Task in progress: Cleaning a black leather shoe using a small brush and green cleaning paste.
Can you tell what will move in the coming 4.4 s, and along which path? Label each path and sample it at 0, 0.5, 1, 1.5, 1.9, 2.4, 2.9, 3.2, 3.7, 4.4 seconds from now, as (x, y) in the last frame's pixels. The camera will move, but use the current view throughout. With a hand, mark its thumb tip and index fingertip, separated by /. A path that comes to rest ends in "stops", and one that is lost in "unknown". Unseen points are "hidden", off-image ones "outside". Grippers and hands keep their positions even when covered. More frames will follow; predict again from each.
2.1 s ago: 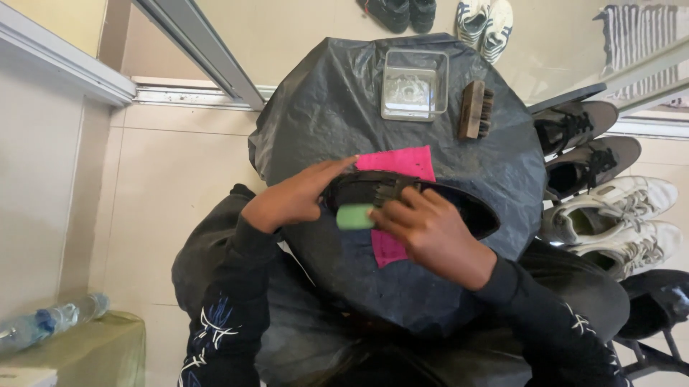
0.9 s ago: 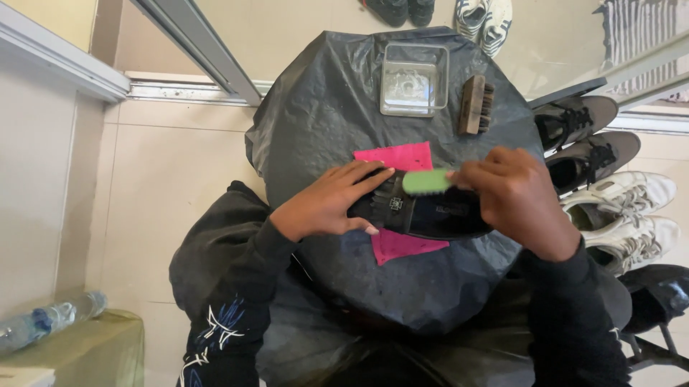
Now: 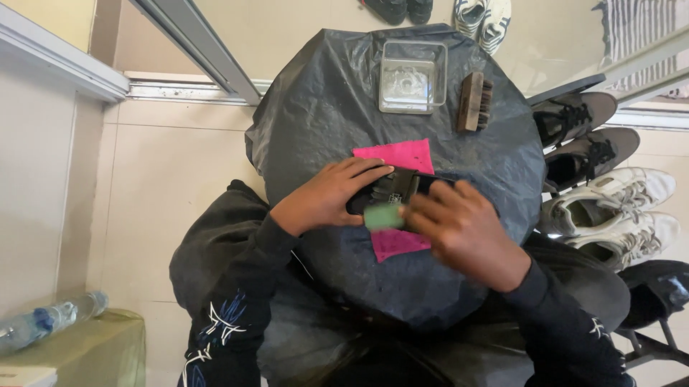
small green brush: (392, 216) (395, 198) (414, 160) (425, 188) (418, 191) (420, 182) (408, 194) (432, 188) (444, 88) (492, 106)
black leather loafer: (407, 193) (408, 206) (414, 205) stops
left hand: (365, 224)/(389, 168) (363, 225)/(381, 162) stops
right hand: (421, 216)/(407, 221) (433, 204)/(410, 203) (449, 162)/(430, 169) (462, 178)/(451, 193) (442, 184)/(441, 198) (445, 174)/(443, 188) (434, 183)/(428, 198) (464, 179)/(458, 190) (457, 113)/(454, 98) (527, 115)/(516, 102)

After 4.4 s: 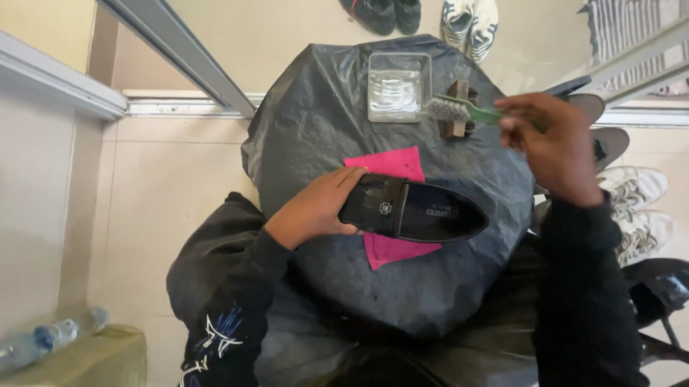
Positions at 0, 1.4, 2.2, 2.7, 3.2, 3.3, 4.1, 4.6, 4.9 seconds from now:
small green brush: (474, 112) (437, 226) (424, 227) (421, 228) (425, 228) (441, 231) (411, 229) (407, 227) (406, 226)
left hand: (357, 233)/(366, 169) (369, 246)/(389, 169) (388, 238)/(408, 177) stops
right hand: (508, 120)/(497, 106) (471, 230)/(445, 219) (452, 240)/(435, 224) (443, 249)/(428, 230) (447, 247)/(434, 229) (470, 248)/(455, 227) (427, 249)/(417, 234) (417, 246)/(407, 229) (417, 244)/(409, 226)

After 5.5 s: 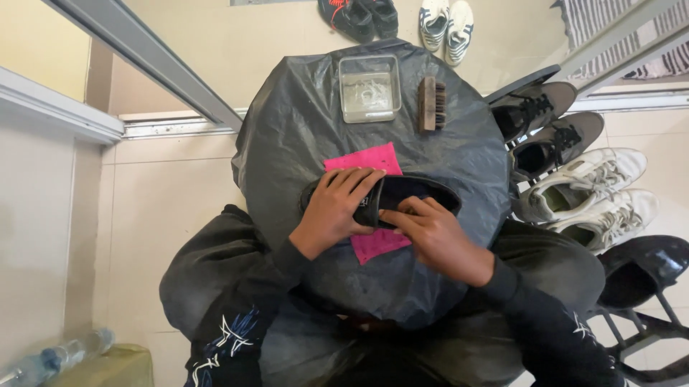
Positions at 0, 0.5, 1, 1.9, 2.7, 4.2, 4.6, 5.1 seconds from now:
small green brush: (383, 216) (383, 216) (390, 218) (398, 215) (436, 214) (403, 215) (426, 166) (380, 80)
right hand: (395, 228)/(381, 214) (403, 229)/(386, 217) (415, 228)/(398, 220) (451, 222)/(407, 217) (480, 221)/(447, 211) (450, 233)/(412, 220) (477, 174)/(444, 164) (410, 97)/(388, 83)

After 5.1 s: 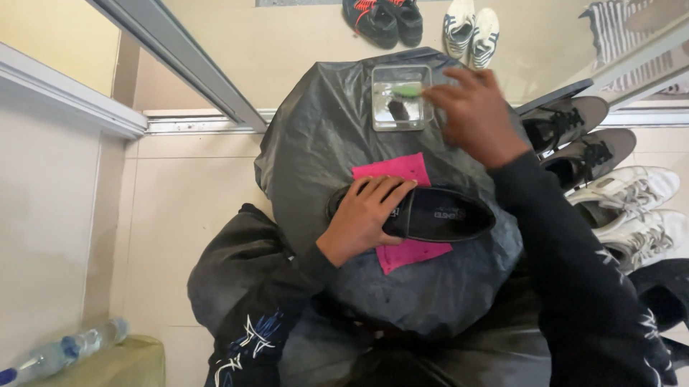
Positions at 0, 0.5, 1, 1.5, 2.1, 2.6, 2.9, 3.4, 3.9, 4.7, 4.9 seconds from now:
small green brush: (416, 91) (516, 172) (510, 222) (471, 224) (463, 206) (458, 213) (462, 219) (450, 219) (448, 208) (445, 200) (448, 198)
black leather loafer: (412, 213) (413, 213) (408, 219) (392, 212) stops
left hand: (402, 240)/(413, 185) (404, 237)/(416, 186) (378, 215)/(417, 194) (382, 237)/(400, 187) (371, 236)/(392, 179) stops
right hand: (444, 109)/(423, 94) (555, 177)/(540, 165) (553, 228)/(532, 219) (518, 251)/(493, 248) (453, 218)/(442, 203) (457, 213)/(442, 207) (466, 216)/(446, 218) (479, 223)/(428, 212) (488, 214)/(450, 217) (467, 195)/(442, 205) (479, 196)/(451, 206)

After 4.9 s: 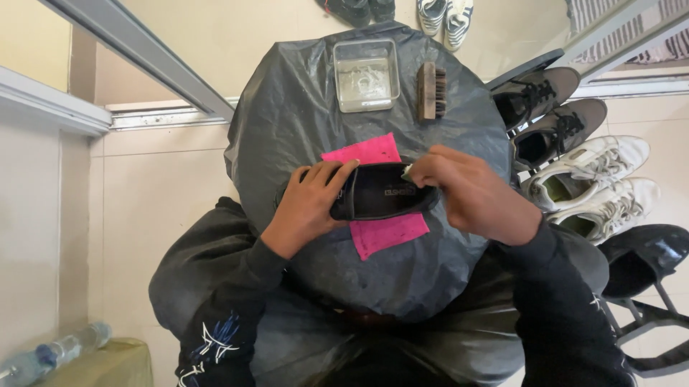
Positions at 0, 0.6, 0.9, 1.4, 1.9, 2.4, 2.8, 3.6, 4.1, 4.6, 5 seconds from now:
small green brush: (409, 174) (401, 176) (396, 174) (395, 169) (392, 170) (380, 171) (374, 171) (368, 173) (375, 172) (395, 172) (401, 173)
right hand: (441, 170)/(411, 183) (430, 165)/(403, 184) (421, 164)/(400, 183) (414, 161)/(398, 179) (407, 160)/(394, 174) (392, 162)/(379, 176) (380, 163)/(371, 177) (383, 171)/(371, 189) (393, 165)/(379, 180) (415, 162)/(398, 179) (423, 165)/(406, 180)

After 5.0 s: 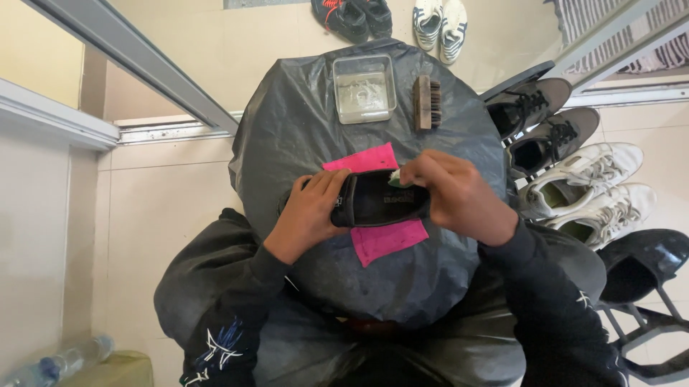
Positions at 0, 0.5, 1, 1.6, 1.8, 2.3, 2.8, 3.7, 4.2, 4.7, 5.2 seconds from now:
small green brush: (398, 178) (400, 181) (408, 182) (409, 187) (410, 185) (416, 193) (416, 184) (393, 188) (389, 191) (370, 207) (387, 213)
right hand: (420, 171)/(403, 186) (411, 172)/(399, 186) (427, 174)/(413, 188) (424, 182)/(406, 186) (428, 184)/(396, 172) (423, 191)/(410, 190) (420, 190)/(411, 171) (387, 204)/(395, 185) (377, 192)/(391, 180) (366, 199)/(374, 204) (392, 207)/(400, 216)

